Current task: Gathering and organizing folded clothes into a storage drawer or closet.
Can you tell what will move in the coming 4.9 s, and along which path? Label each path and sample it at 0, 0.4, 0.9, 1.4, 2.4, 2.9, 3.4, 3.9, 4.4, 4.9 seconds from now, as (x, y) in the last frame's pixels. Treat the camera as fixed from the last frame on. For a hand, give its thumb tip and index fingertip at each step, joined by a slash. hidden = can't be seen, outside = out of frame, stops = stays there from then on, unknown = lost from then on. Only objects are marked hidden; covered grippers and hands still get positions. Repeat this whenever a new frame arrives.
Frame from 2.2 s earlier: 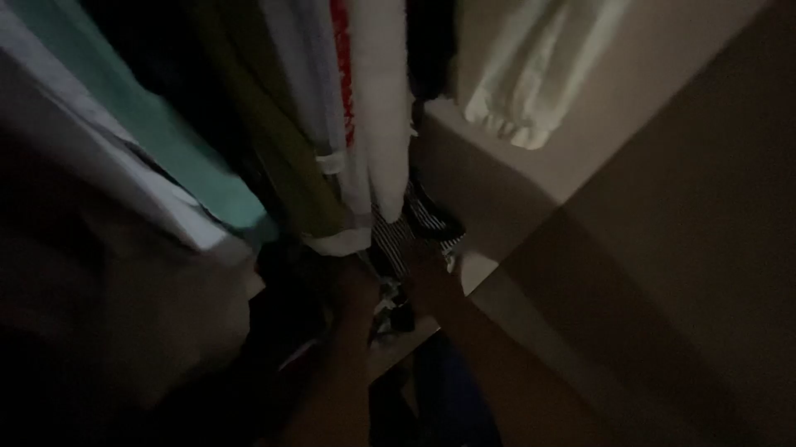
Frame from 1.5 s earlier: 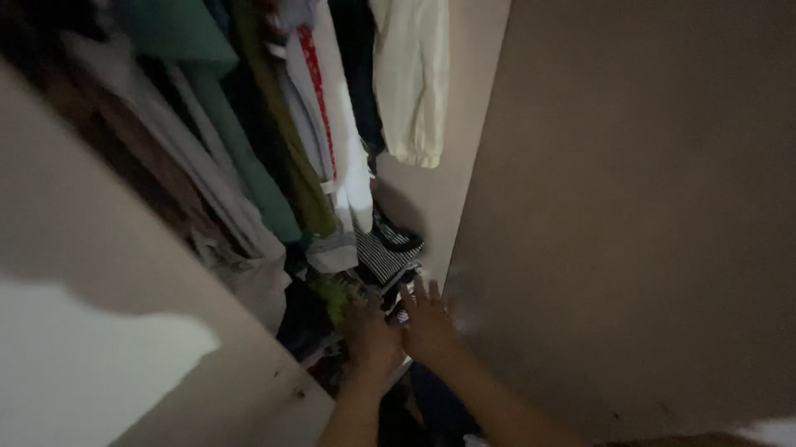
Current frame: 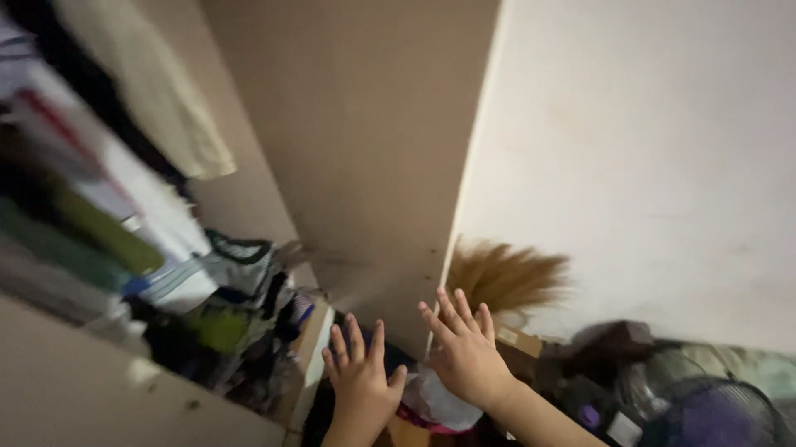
left hand: (403, 371)/(377, 325) (468, 368)/(449, 316) (485, 335)/(471, 289) (571, 341)/(558, 294) outside outside outside outside outside outside
right hand: (437, 359)/(422, 303) (500, 366)/(493, 318) (529, 336)/(532, 285) (607, 347)/(630, 292) outside outside outside outside unknown

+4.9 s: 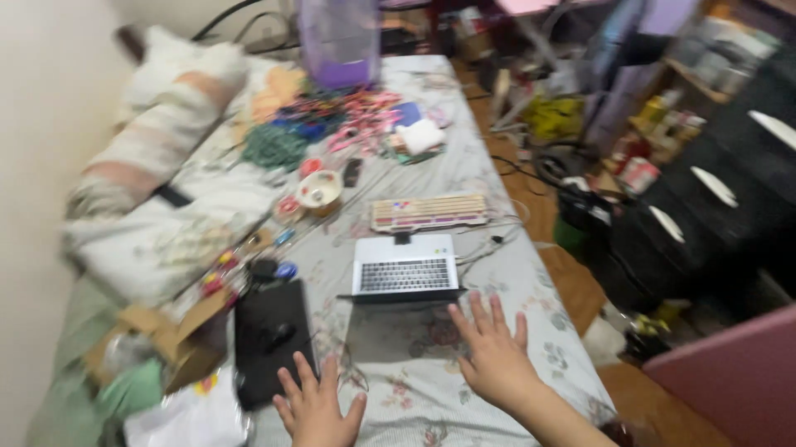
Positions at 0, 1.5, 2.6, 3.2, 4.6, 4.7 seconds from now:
left hand: (363, 399)/(328, 357) (621, 357)/(590, 305) (734, 283)/(697, 243) (779, 260)/(737, 222) (563, 98)/(537, 88) (553, 86)/(529, 77)
right hand: (464, 366)/(454, 310) (722, 374)/(711, 318) outside outside (588, 73)/(571, 52) (577, 61)/(560, 41)

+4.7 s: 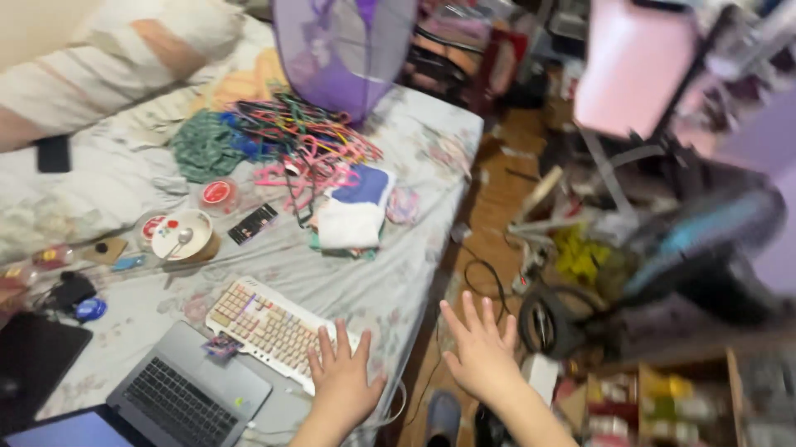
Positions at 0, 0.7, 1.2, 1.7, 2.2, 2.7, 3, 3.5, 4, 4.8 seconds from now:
folded pink floral cloth: (402, 206) (402, 206) (402, 206) (402, 206) (397, 205) (404, 190) (403, 173) (383, 207) (396, 291) outside
left hand: (382, 376)/(364, 329) (405, 237)/(383, 207) (400, 188)/(379, 170) (408, 173)/(389, 174) (401, 177)/(393, 195) (407, 153)/(404, 157) (402, 114)/(398, 118) (407, 157)/(391, 158) (438, 258)/(415, 260) outside
right hand: (447, 355)/(444, 301) (460, 215)/(450, 179) (443, 167)/(430, 143) (440, 141)/(426, 135) (438, 151)/(424, 149) (440, 159)/(429, 152) (411, 120)/(405, 138) (392, 131)/(383, 150) (419, 227)/(409, 247) outside

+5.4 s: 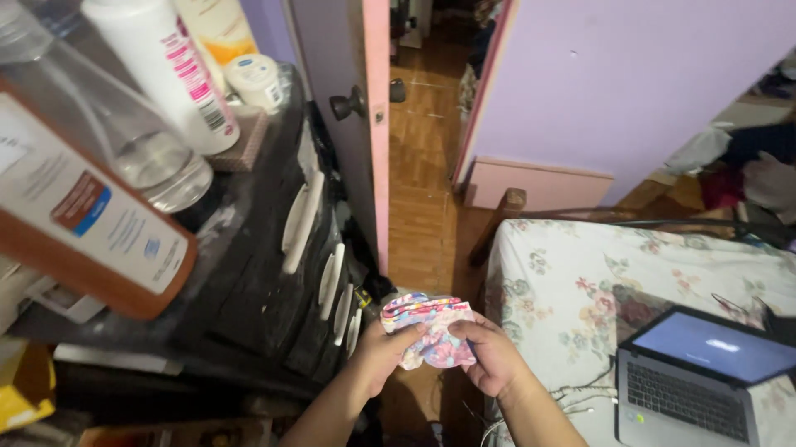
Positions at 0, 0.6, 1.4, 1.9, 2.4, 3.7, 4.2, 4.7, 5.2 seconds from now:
folded pink floral cloth: (429, 330) (255, 353) (6, 355) (89, 278) (10, 300) (30, 267) (29, 277) (22, 268) hidden
black plastic drawer with white handle: (296, 227) (296, 227) (96, 239) (163, 191) (197, 210) (61, 299) (85, 302) (11, 309) outside
left hand: (422, 327)/(426, 311) (250, 353)/(257, 331) (9, 358)/(22, 320) (82, 284)/(82, 268) outside outside (84, 345)/(8, 310) (60, 364)/outside outside
right hand: (452, 327)/(439, 311) (280, 328)/(270, 315) (83, 229)/(87, 232) (166, 226)/(149, 227) (204, 253)/(188, 251) (83, 257)/(104, 230) (143, 292)/(67, 247) (98, 303)/(6, 223) (34, 319)/outside

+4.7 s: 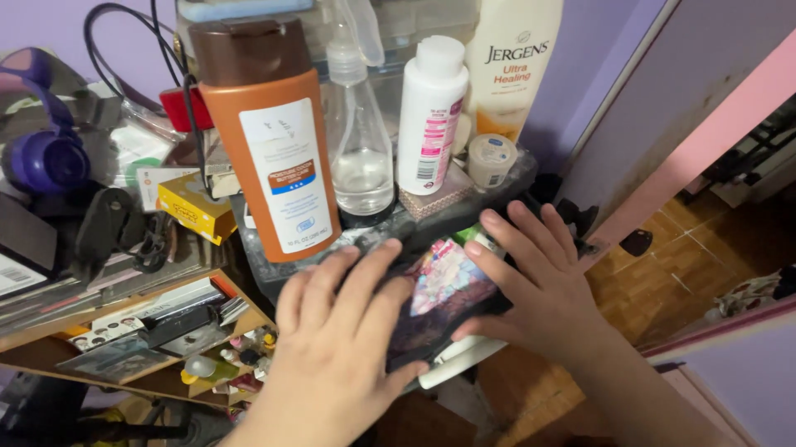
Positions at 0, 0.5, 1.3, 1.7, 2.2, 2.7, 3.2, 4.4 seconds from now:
black plastic drawer with white handle: (458, 343) (398, 306) (358, 327) stops
left hand: (417, 372)/(406, 283) (361, 321)/(327, 265) (320, 339)/(288, 320) outside outside unknown
right hand: (452, 331)/(472, 247) (394, 286)/(415, 225) (374, 298)/(381, 269) (222, 428)/(184, 421) outside unknown

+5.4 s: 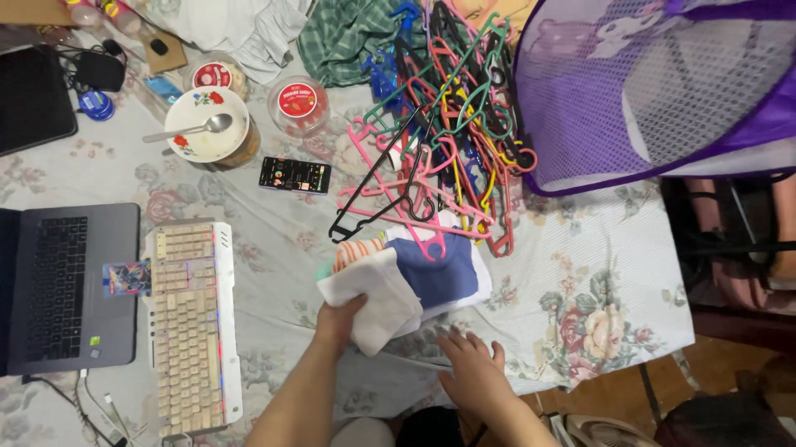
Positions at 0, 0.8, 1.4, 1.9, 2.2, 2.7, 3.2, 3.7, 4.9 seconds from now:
stack of folded clothes with white top: (372, 298) outside outside outside outside outside outside hidden outside
left hand: (367, 298)/(358, 288) outside outside outside outside unknown
right hand: (443, 377)/(440, 337) outside/(336, 429) outside outside outside outside unknown

